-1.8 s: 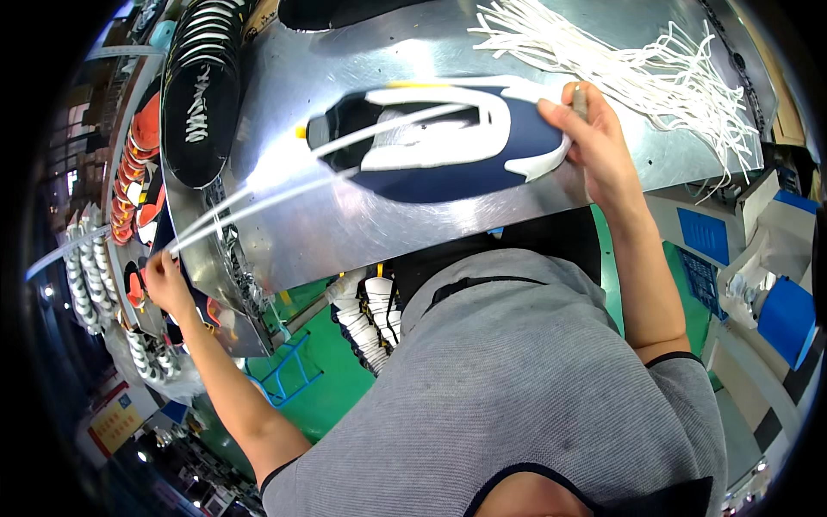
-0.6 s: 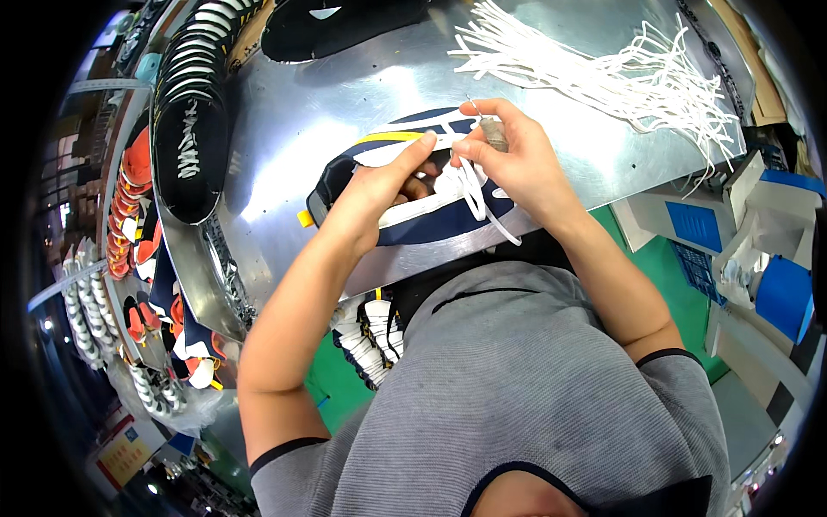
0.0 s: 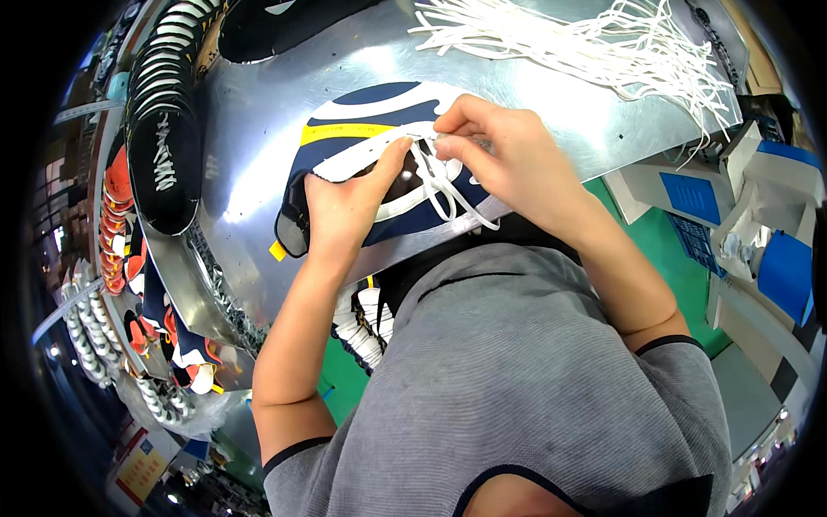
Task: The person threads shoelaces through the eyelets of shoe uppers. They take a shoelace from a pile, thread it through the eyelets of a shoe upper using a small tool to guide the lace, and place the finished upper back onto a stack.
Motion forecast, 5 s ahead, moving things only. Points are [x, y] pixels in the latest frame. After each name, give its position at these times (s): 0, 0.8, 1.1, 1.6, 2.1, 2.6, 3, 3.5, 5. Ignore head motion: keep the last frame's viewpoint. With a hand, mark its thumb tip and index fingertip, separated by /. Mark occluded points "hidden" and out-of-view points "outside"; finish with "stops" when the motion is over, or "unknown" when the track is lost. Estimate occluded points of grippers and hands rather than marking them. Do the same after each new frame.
navy and white shoe upper with yellow stripe: [394, 165] [392, 169] [395, 173] [404, 171] [393, 171] [392, 167] [396, 175] [408, 184] [398, 178]
white shoelace: [442, 184] [443, 177] [448, 183] [442, 168] [430, 160] [413, 151] [418, 162] [430, 183] [412, 191]
small lacing hook tool: [468, 140] [454, 75] [429, 107] [442, 87] [455, 195] [429, 181] [423, 181] [460, 42] hidden
left hand: [407, 145]/[394, 130] [390, 158]/[393, 164] [415, 156]/[401, 131] [356, 241]/[340, 227] [411, 197]/[382, 188] [417, 202]/[411, 191] [427, 214]/[404, 208] [434, 226]/[404, 198] [395, 192]/[380, 157]
right hand: [442, 139]/[448, 132] [445, 79]/[448, 83] [419, 112]/[417, 97] [433, 91]/[437, 79] [452, 201]/[453, 177] [421, 186]/[432, 173] [417, 196]/[408, 181] [421, 65]/[407, 55] [414, 177]/[412, 144]

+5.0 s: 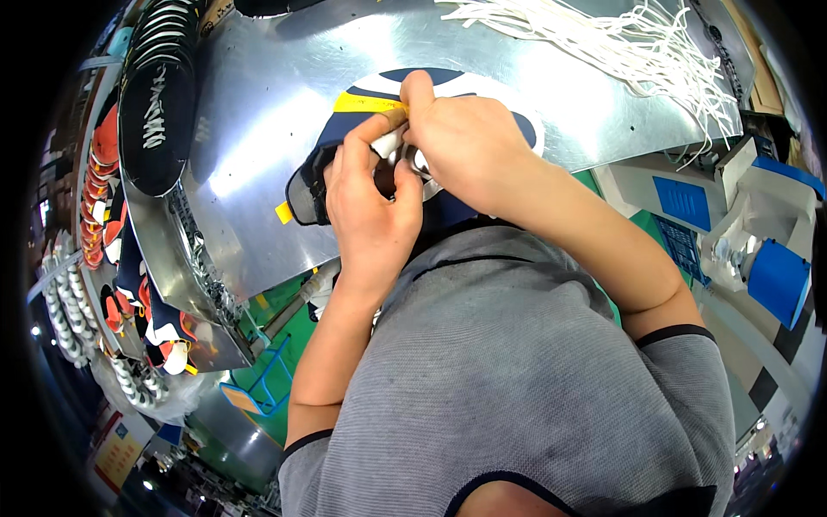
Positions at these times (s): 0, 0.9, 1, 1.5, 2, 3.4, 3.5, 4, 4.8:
navy and white shoe upper with yellow stripe: [407, 145] [403, 118] [396, 96] [397, 83] [397, 108] [389, 122] [401, 136] [408, 132] [401, 129]
white shoelace: [419, 160] [452, 113] [438, 103] [439, 98] [434, 97] [452, 190] [433, 179] [438, 161] [447, 133]
small lacing hook tool: hidden [494, 163] [489, 228] [481, 214] [470, 86] [437, 136] [435, 134] [458, 126] [495, 114]
left hand: [401, 160]/[390, 121] [425, 153]/[412, 133] [415, 128]/[399, 111] [412, 123]/[404, 92] [432, 140]/[410, 114] [414, 169]/[417, 159] [411, 172]/[414, 162] [430, 169]/[419, 136] [428, 119]/[391, 88]
right hand: [422, 146]/[423, 112] [480, 170]/[494, 159] [498, 225]/[510, 219] [454, 237]/[457, 232] [442, 92]/[449, 77] [448, 140]/[434, 123] [441, 140]/[440, 129] unknown

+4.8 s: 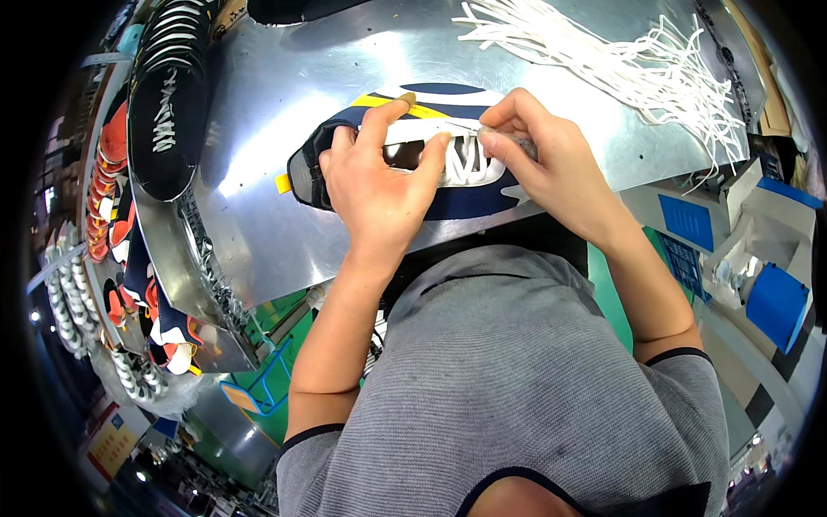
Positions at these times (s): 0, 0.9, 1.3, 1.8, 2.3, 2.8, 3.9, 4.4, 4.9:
navy and white shoe upper with yellow stripe: [420, 150] [443, 164] [446, 161] [443, 141] [408, 171] [402, 165] [423, 187] [417, 156] [135, 165]
white shoelace: [465, 158] [465, 155] [450, 173] [455, 146] [431, 153] [436, 145] [449, 189] [473, 181] [148, 176]
small lacing hook tool: [514, 142] [513, 127] [465, 164] [534, 189] [481, 151] [486, 195] [468, 137] [504, 130] outside
left hand: [447, 141]/[412, 108] [429, 143]/[402, 97] [443, 165]/[426, 114] [425, 146]/[400, 104] [414, 193]/[405, 171] [425, 188]/[409, 172] [395, 216]/[401, 207] [385, 269]/[355, 220] [195, 135]/[180, 127]
right hand: [483, 138]/[493, 129] [480, 126]/[486, 103] [469, 165]/[450, 148] [484, 195]/[480, 181] [438, 163]/[447, 159] [467, 191]/[481, 182] [447, 151]/[451, 140] [471, 146]/[474, 138] outside

